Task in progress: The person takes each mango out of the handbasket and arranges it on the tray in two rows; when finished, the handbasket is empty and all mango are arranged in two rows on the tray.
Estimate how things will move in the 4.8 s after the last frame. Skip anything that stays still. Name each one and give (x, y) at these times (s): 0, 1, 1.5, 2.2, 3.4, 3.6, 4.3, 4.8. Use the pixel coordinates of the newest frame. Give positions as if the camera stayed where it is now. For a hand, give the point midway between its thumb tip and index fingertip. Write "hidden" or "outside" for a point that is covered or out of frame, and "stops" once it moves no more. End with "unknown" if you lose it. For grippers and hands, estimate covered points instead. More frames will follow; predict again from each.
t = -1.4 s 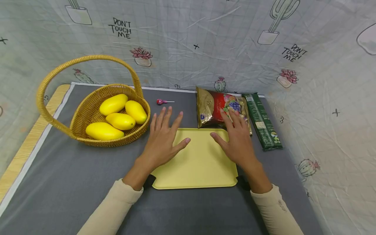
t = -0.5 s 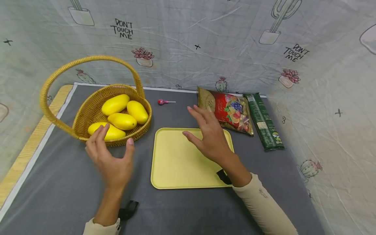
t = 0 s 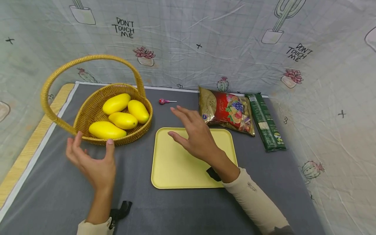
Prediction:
yellow mango: (123, 120) (123, 120) (122, 120) (120, 120) (141, 117) (152, 118) (170, 132) (168, 134)
right hand: (168, 122) (132, 120) (120, 121) (120, 120) (148, 120) (158, 120) (176, 133) (174, 138)

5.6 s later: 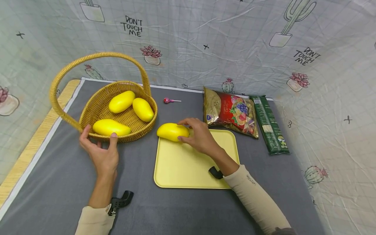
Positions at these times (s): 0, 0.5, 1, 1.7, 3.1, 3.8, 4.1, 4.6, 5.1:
yellow mango: (143, 110) (143, 110) (143, 110) (138, 107) (133, 110) (159, 113) (172, 117) (192, 126) (208, 135)
right hand: (176, 132) (161, 121) (140, 112) (133, 109) (132, 110) (161, 114) (174, 118) (195, 127) (211, 137)

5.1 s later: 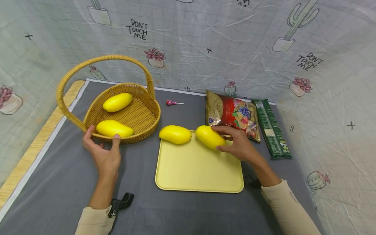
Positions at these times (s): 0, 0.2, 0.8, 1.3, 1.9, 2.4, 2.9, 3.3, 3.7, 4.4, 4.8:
right hand: (213, 139) (214, 141) (216, 140) (205, 130) (174, 122) (150, 120) (129, 120) (115, 123) (110, 123) (109, 128) (110, 120)

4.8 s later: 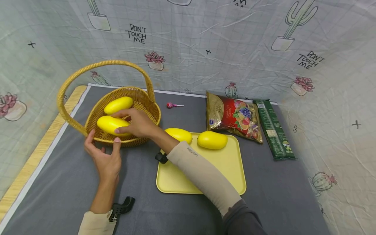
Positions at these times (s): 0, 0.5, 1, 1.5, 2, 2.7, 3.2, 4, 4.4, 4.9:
yellow mango: (115, 126) (122, 122) (140, 129) (161, 141) (174, 154) (175, 160) (173, 163) stops
right hand: (111, 124) (121, 120) (140, 128) (160, 140) (171, 155) (172, 161) (164, 151) (127, 116) (116, 106) (115, 106)

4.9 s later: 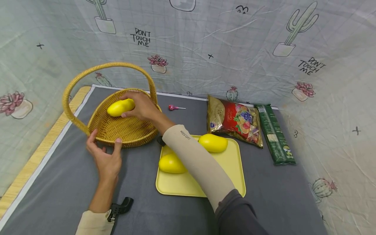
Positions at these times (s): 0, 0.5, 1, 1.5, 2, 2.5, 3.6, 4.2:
yellow mango: (121, 107) (119, 108) (120, 115) (118, 125) (121, 124) (125, 118) (185, 141) (207, 157)
right hand: (118, 107) (117, 108) (116, 114) (118, 124) (120, 124) (122, 120) (181, 143) (204, 158)

